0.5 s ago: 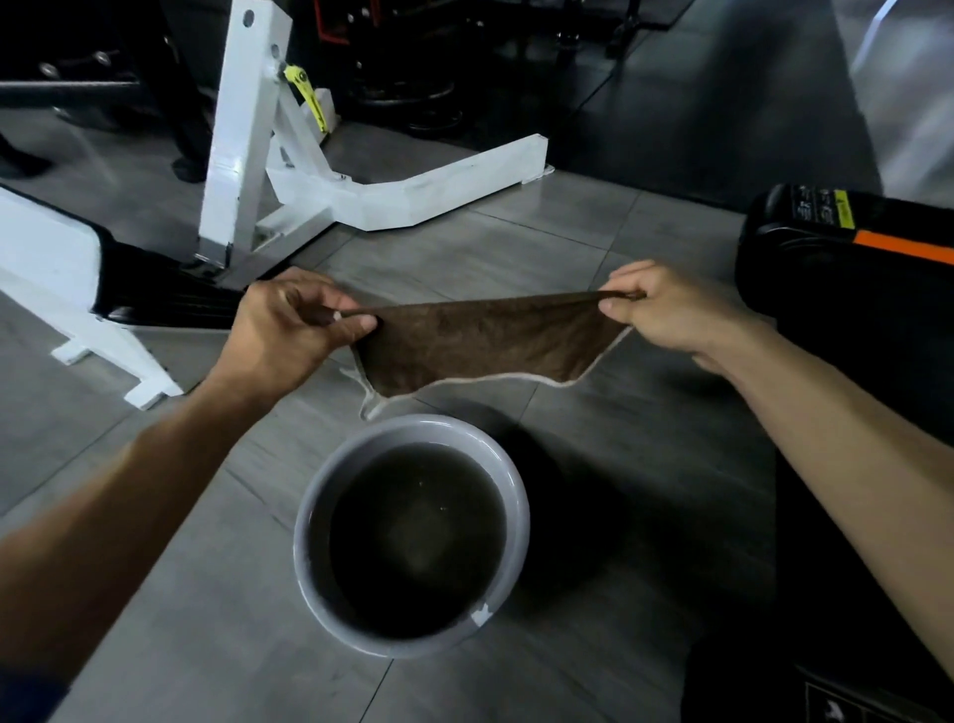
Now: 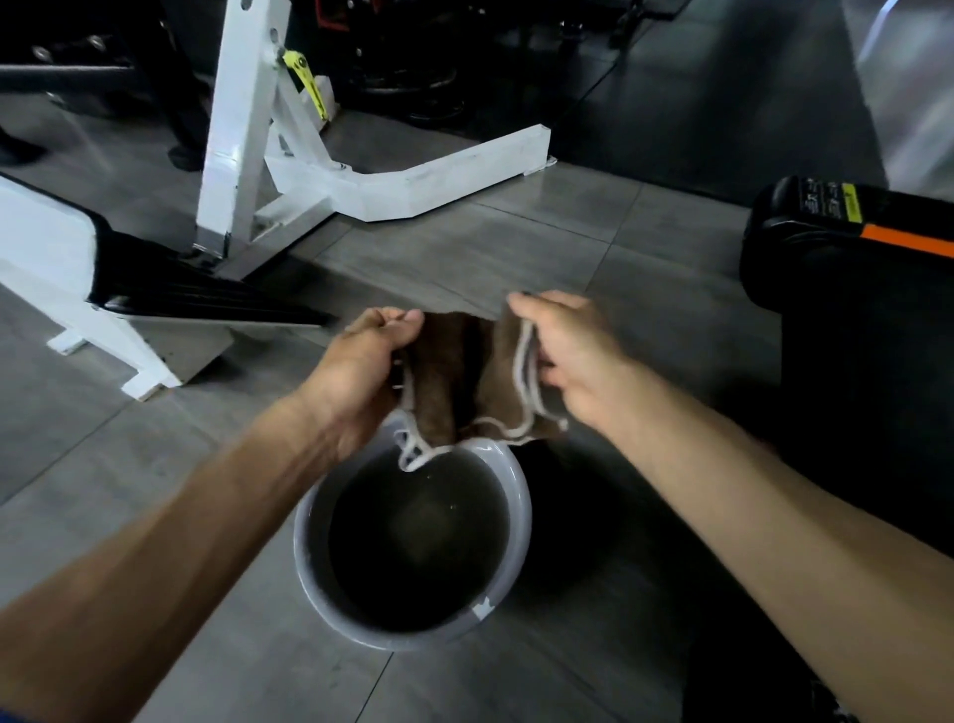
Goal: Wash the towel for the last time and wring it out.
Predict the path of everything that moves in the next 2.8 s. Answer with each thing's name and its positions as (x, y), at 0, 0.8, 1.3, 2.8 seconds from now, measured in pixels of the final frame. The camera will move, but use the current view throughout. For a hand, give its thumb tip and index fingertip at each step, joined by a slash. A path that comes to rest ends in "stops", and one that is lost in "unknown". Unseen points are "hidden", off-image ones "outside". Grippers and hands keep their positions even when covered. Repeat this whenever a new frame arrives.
brown towel with white trim: (468, 380) (453, 384) (440, 399) (415, 423)
left hand: (432, 312)/(431, 319) (403, 409)/(426, 384) (396, 379)/(402, 369) (371, 433)/(384, 407)
right hand: (495, 305)/(491, 317) (482, 378)/(470, 353) (467, 403)/(470, 379) (450, 414)/(444, 399)

